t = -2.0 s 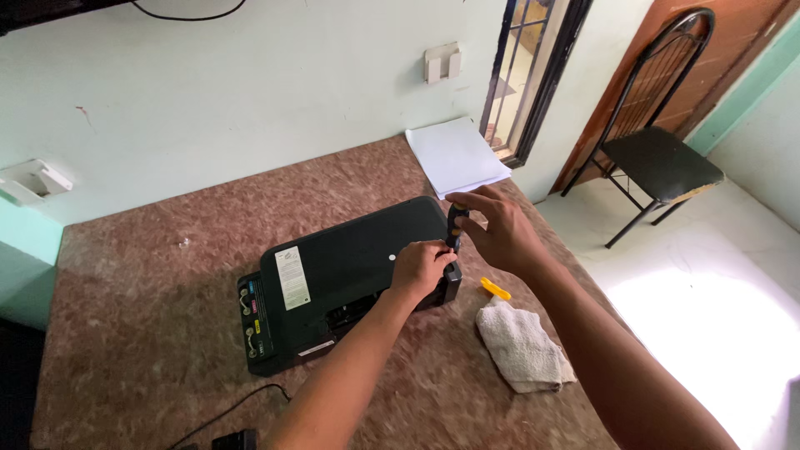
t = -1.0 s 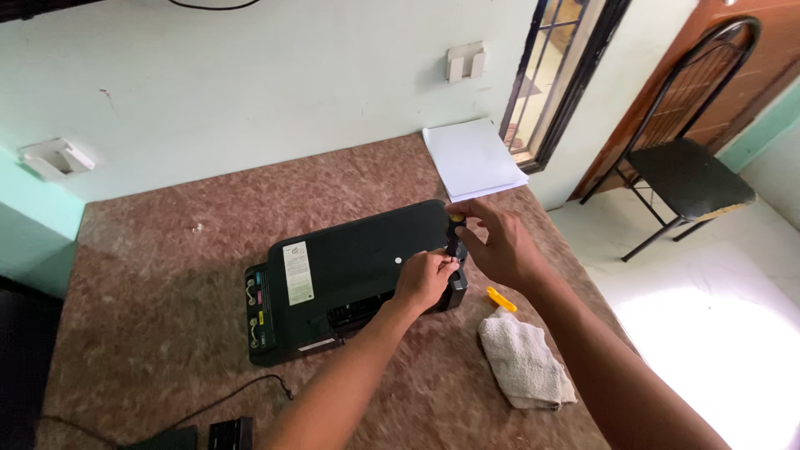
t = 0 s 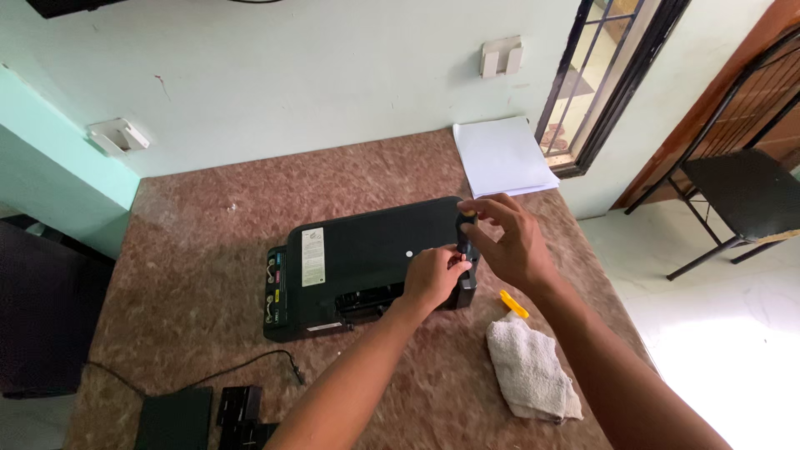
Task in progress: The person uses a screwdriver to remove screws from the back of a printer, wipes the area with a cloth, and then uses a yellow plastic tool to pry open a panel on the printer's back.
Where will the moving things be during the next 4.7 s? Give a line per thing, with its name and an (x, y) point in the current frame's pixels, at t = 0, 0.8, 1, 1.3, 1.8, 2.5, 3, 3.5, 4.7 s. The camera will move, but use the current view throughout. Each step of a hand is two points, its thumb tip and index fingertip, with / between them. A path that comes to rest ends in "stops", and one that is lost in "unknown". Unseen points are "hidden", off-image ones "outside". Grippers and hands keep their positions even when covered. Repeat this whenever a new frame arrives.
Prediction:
left hand: (469, 263)/(462, 261) (470, 261)/(468, 256) (473, 264)/(464, 263) (473, 263)/(462, 264) (470, 260)/(465, 258) (467, 259)/(464, 256) (469, 263)/(455, 262) (471, 262)/(460, 264) (441, 278)/(436, 266)
right hand: (465, 229)/(462, 208) (468, 226)/(471, 206) (461, 235)/(464, 222) (464, 231)/(470, 200) (464, 229)/(468, 201) (471, 231)/(460, 204) (461, 235)/(466, 207) (457, 235)/(474, 194) (453, 216)/(463, 185)

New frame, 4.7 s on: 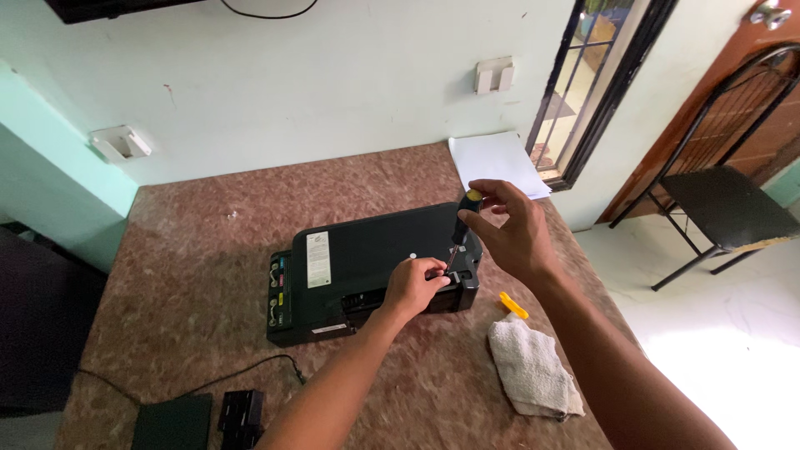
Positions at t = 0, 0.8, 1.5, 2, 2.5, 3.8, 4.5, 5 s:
screwdriver with blue and yellow handle: (460, 233) (367, 277) (372, 289) (416, 271) (529, 259) (550, 296) (560, 322) (551, 319)
left hand: (449, 280)/(443, 268) (348, 348)/(343, 346) (310, 428)/(292, 414) (322, 408)/(305, 391) (376, 320)/(371, 326) (333, 300)/(310, 284) (333, 299)/(310, 283) (337, 298)/(288, 286)
right hand: (464, 216)/(472, 186) (384, 243)/(392, 218) (383, 257)/(389, 233) (429, 239)/(435, 217) (525, 227)/(533, 211) (538, 293)/(548, 280) (537, 293)/(557, 275) (469, 259)/(488, 249)

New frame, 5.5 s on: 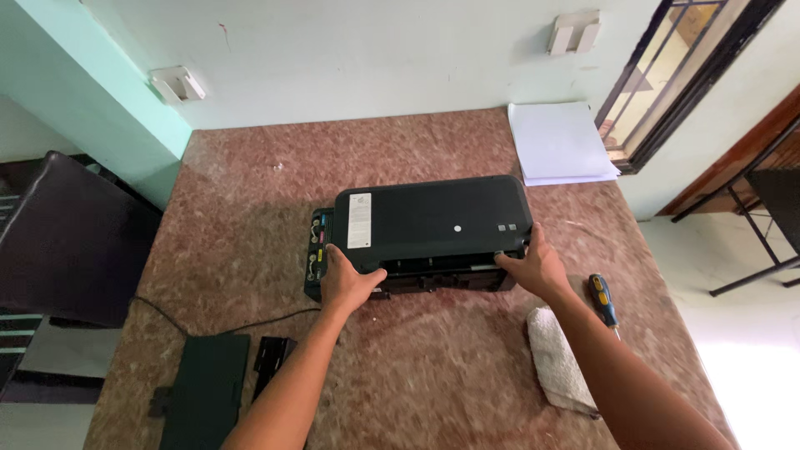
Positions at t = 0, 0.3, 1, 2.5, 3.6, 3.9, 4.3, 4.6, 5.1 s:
black printer: (420, 238) (421, 236) (423, 233) (429, 230) (434, 233) (431, 237) (431, 243) (439, 241) (442, 240)
left hand: (384, 271)/(329, 244) (385, 270)/(326, 244) (366, 244)/(323, 224) (381, 220)/(347, 193) (386, 248)/(356, 246) (383, 238)/(366, 240) (389, 261)/(383, 267) (401, 265)/(389, 270) (407, 267)/(392, 265)
right hand: (498, 256)/(535, 222) (495, 262)/(534, 239) (486, 269)/(484, 288) (449, 256)/(464, 266) (476, 227)/(474, 232) (464, 250)/(467, 248) (472, 250)/(471, 247) (478, 236)/(478, 223) (485, 236)/(486, 229)

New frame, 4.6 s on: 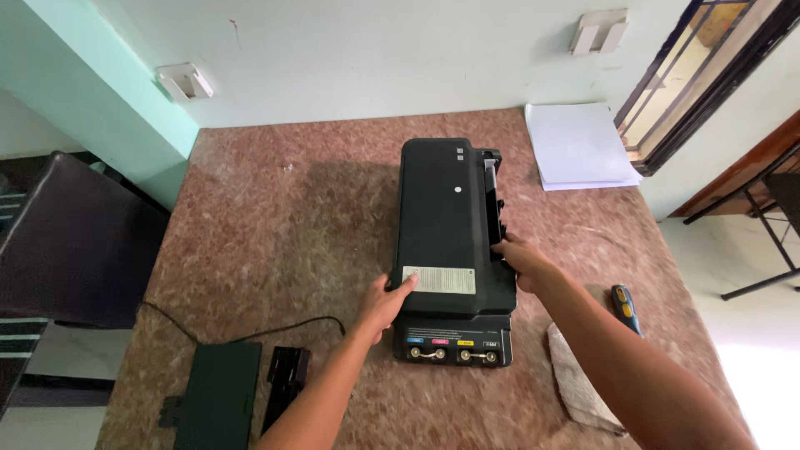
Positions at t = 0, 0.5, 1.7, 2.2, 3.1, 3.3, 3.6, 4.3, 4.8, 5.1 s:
white cloth: (578, 385) (578, 385) (578, 385) (578, 385) (578, 385) (597, 393) (563, 392) (541, 389) (523, 352) (522, 350)
left hand: (414, 277)/(400, 280) (420, 279)/(404, 275) (421, 263)/(398, 249) (416, 268)/(395, 254) (413, 259)/(406, 261) stops
right hand: (493, 245)/(491, 230) (500, 246)/(500, 237) (506, 263)/(503, 260) (523, 268)/(518, 267) (540, 278)/(534, 285) (557, 348)/(574, 334) (536, 347)/(538, 325) (520, 346)/(517, 330) (501, 327)/(490, 307) (498, 332)/(485, 313)

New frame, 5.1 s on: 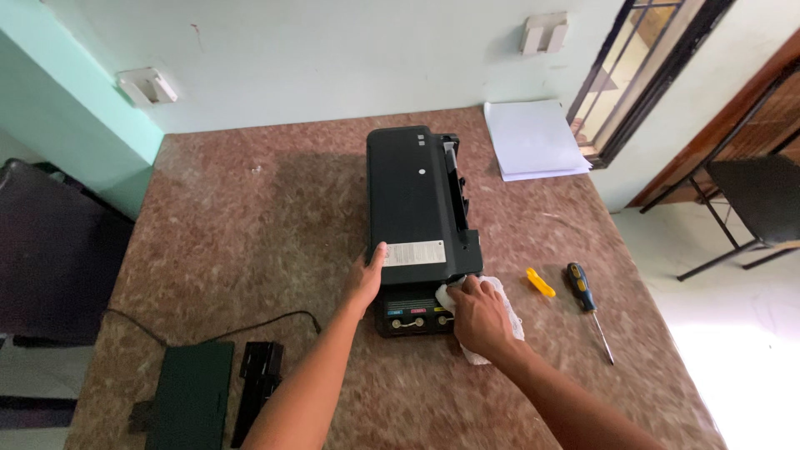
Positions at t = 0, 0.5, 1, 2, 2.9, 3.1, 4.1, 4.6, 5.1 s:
screwdriver with blue and yellow handle: (589, 306) (589, 306) (589, 306) (589, 306) (593, 296) (591, 280) (540, 299) (531, 347) (511, 351)
white cloth: (482, 319) (536, 350) (546, 354) (565, 349) stops
yellow plastic tool: (540, 283) (540, 283) (540, 283) (525, 273) stops
left hand: (384, 245)/(378, 249) (381, 245)/(378, 247) (382, 242)/(379, 246) (382, 243)/(377, 250) (384, 255)/(383, 266) (391, 269)/(387, 284) (413, 278)/(360, 260) (474, 316)/(471, 318) (496, 318)/(495, 330)
right hand: (464, 308)/(452, 291) (530, 327)/(523, 313) (532, 333)/(532, 315) (526, 284)/(533, 280) (578, 289)/(587, 285) (577, 274)/(587, 273) (555, 295)/(542, 290) (530, 349)/(521, 349) (512, 354)/(499, 355)

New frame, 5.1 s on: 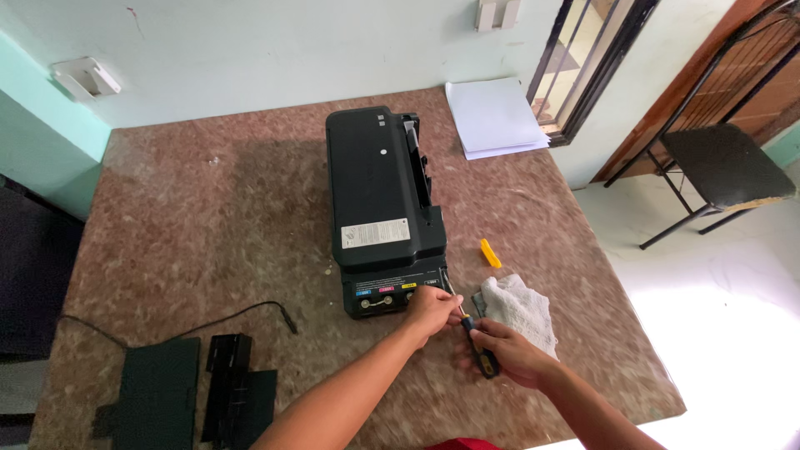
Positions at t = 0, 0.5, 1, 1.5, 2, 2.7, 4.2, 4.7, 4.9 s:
left hand: (460, 297)/(460, 309) (463, 298)/(461, 307) (458, 298)/(460, 308) (458, 298)/(459, 310) (459, 296)/(460, 309) (458, 297)/(459, 308) (458, 299)/(457, 306) (458, 301)/(455, 308) (454, 293)/(446, 298)
right hand: (475, 330)/(463, 332) (470, 332)/(456, 327) (472, 333)/(455, 333) (471, 332)/(453, 332) (473, 330)/(452, 329) (474, 331)/(453, 328) (465, 339)/(452, 345) (463, 337)/(448, 343) (464, 335)/(446, 339)

